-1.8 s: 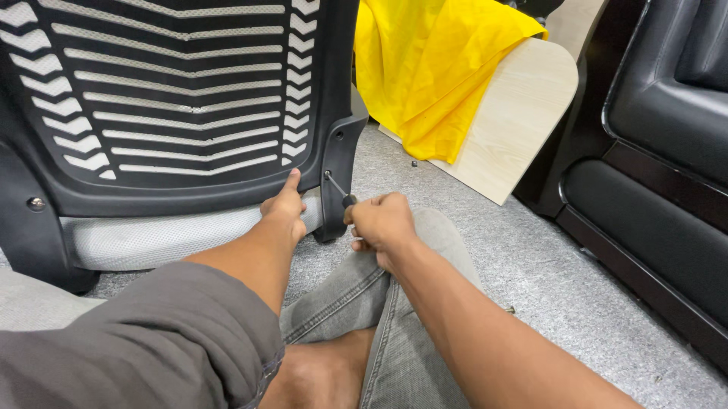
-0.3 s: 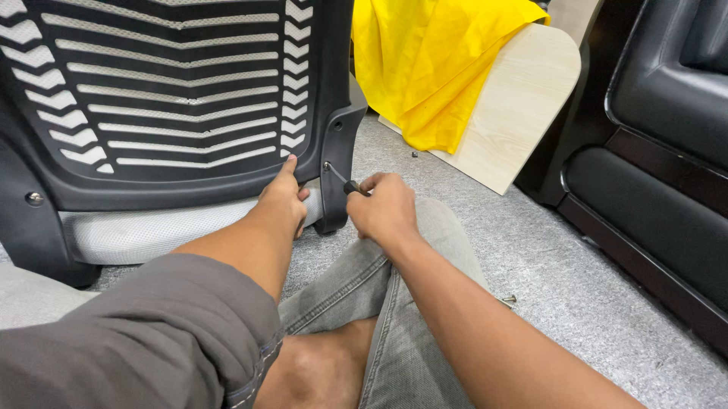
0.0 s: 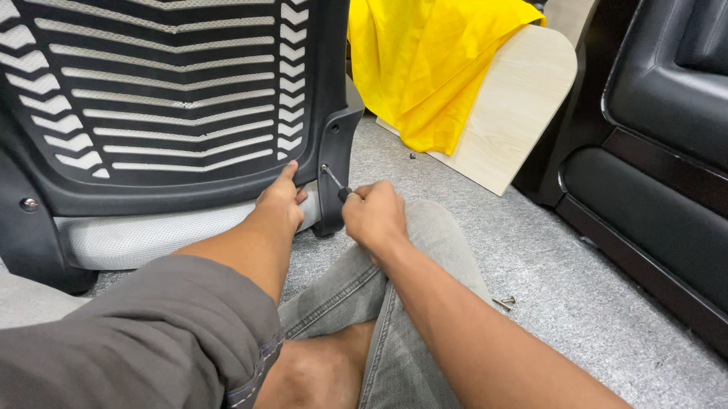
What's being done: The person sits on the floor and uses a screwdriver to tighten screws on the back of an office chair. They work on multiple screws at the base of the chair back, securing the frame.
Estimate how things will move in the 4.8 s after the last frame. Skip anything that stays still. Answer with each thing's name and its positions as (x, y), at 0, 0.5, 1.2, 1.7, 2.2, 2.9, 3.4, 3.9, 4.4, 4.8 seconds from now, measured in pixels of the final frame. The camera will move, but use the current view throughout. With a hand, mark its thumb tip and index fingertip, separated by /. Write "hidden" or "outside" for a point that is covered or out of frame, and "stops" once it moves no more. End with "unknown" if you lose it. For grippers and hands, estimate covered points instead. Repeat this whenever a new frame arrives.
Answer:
right hand: (358, 205)/(352, 208) (359, 204)/(362, 195) (359, 205)/(364, 193) (357, 198)/(345, 205) (347, 202)/(349, 201) (351, 199)/(354, 199) (351, 205)/(350, 193) (355, 201)/(354, 192) (353, 194)/(344, 199) (345, 200)/(348, 201)

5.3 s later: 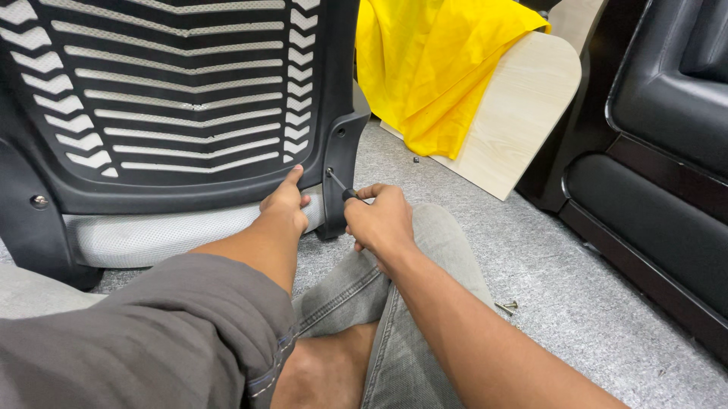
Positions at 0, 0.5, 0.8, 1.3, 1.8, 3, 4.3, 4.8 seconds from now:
right hand: (354, 205)/(355, 199) (352, 206)/(353, 200) (352, 203)/(355, 196) (351, 205)/(354, 199) (350, 204)/(353, 198) (356, 203)/(356, 198) (348, 205)/(341, 207) (358, 204)/(347, 207)

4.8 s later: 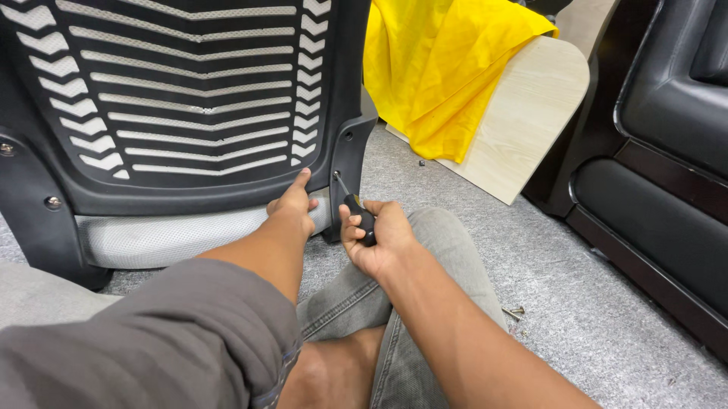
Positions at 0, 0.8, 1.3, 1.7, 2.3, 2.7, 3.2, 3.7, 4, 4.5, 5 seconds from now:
black-handled screwdriver: (354, 206) (428, 197) (501, 208) (548, 257) (554, 304) (549, 308) (540, 266) (485, 192) (450, 178) (413, 167) (412, 171)
metal screw: (337, 174) (354, 186) stops
metal screw: (516, 311) (516, 311) (516, 311) (516, 311) (516, 311) (538, 320) (519, 268) (450, 203) (417, 186) (381, 182) (379, 170)
left hand: (306, 171)/(293, 201) (333, 203)/(329, 200) (439, 182)/(434, 176) (532, 223)/(524, 220) (553, 248)/(545, 246) (550, 247)/(540, 249) (500, 207)/(497, 210) (355, 183)/(350, 192) (325, 182)/(326, 200) (297, 172)/(294, 186) (314, 187)/(306, 194)
right hand: (365, 206)/(354, 209) (435, 201)/(427, 204) (494, 205)/(483, 223) (535, 257)/(531, 273) (543, 318)/(542, 305) (541, 326)/(537, 317) (521, 278)/(525, 281) (454, 201)/(457, 209) (418, 191)/(423, 195) (382, 178)/(385, 180) (382, 177)/(384, 170)

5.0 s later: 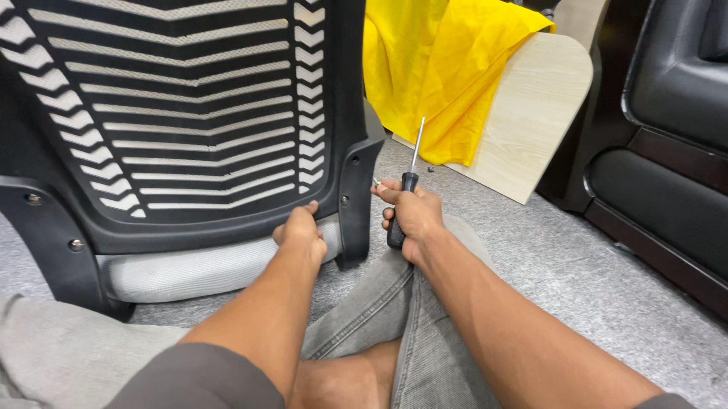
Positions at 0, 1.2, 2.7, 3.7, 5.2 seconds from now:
black-handled screwdriver: (409, 182) (392, 167) (386, 218) (383, 213) (386, 205)
metal screw: (377, 183) (355, 168) stops
left hand: (315, 203)/(308, 211) (318, 214)/(309, 232) (361, 179)/(361, 158) stops
right hand: (379, 190)/(382, 183) (361, 173)/(370, 178) (385, 237)/(399, 218) (388, 209)/(385, 218) (391, 218)/(397, 222)

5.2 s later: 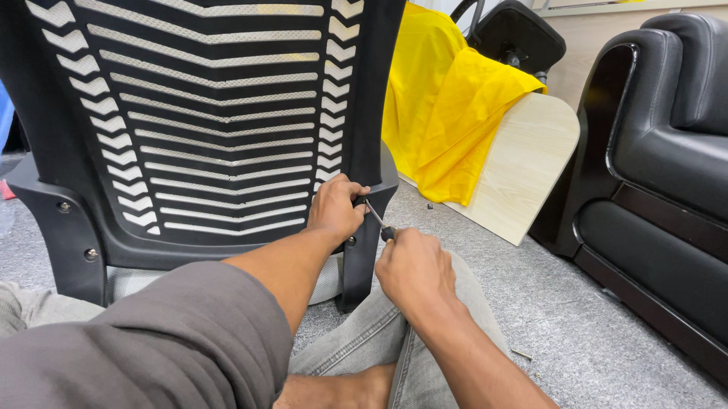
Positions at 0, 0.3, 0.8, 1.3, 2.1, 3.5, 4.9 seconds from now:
left hand: (367, 207)/(365, 193) (364, 209)/(364, 192) (365, 206)/(364, 191) (364, 206)/(364, 189) (364, 205)/(362, 189) (365, 209)/(361, 190) (351, 209)/(351, 179)
right hand: (391, 245)/(396, 249) (389, 236)/(383, 245) (394, 247)/(398, 248) (384, 240)/(376, 246) (391, 238)/(381, 255) (392, 232)/(385, 235) (393, 244)/(394, 242)

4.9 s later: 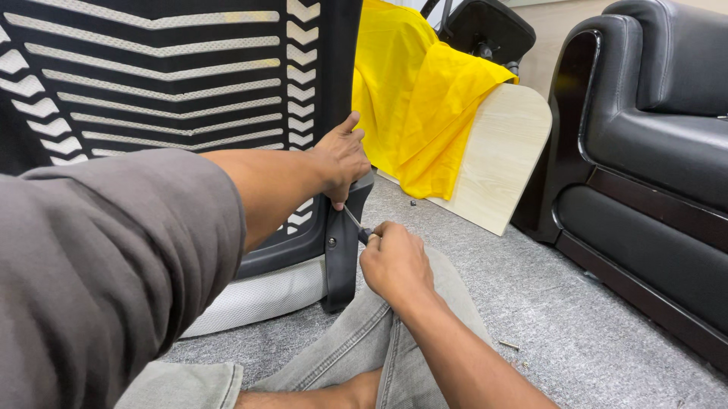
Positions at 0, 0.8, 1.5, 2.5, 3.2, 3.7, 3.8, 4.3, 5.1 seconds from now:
right hand: (377, 241)/(378, 239) (374, 245)/(376, 238) (366, 235)/(367, 236) (379, 223)/(376, 225) (369, 242)/(364, 231) (365, 242)/(368, 242) (376, 246)/(377, 233) (375, 237)/(368, 231) (353, 253)/(356, 248)

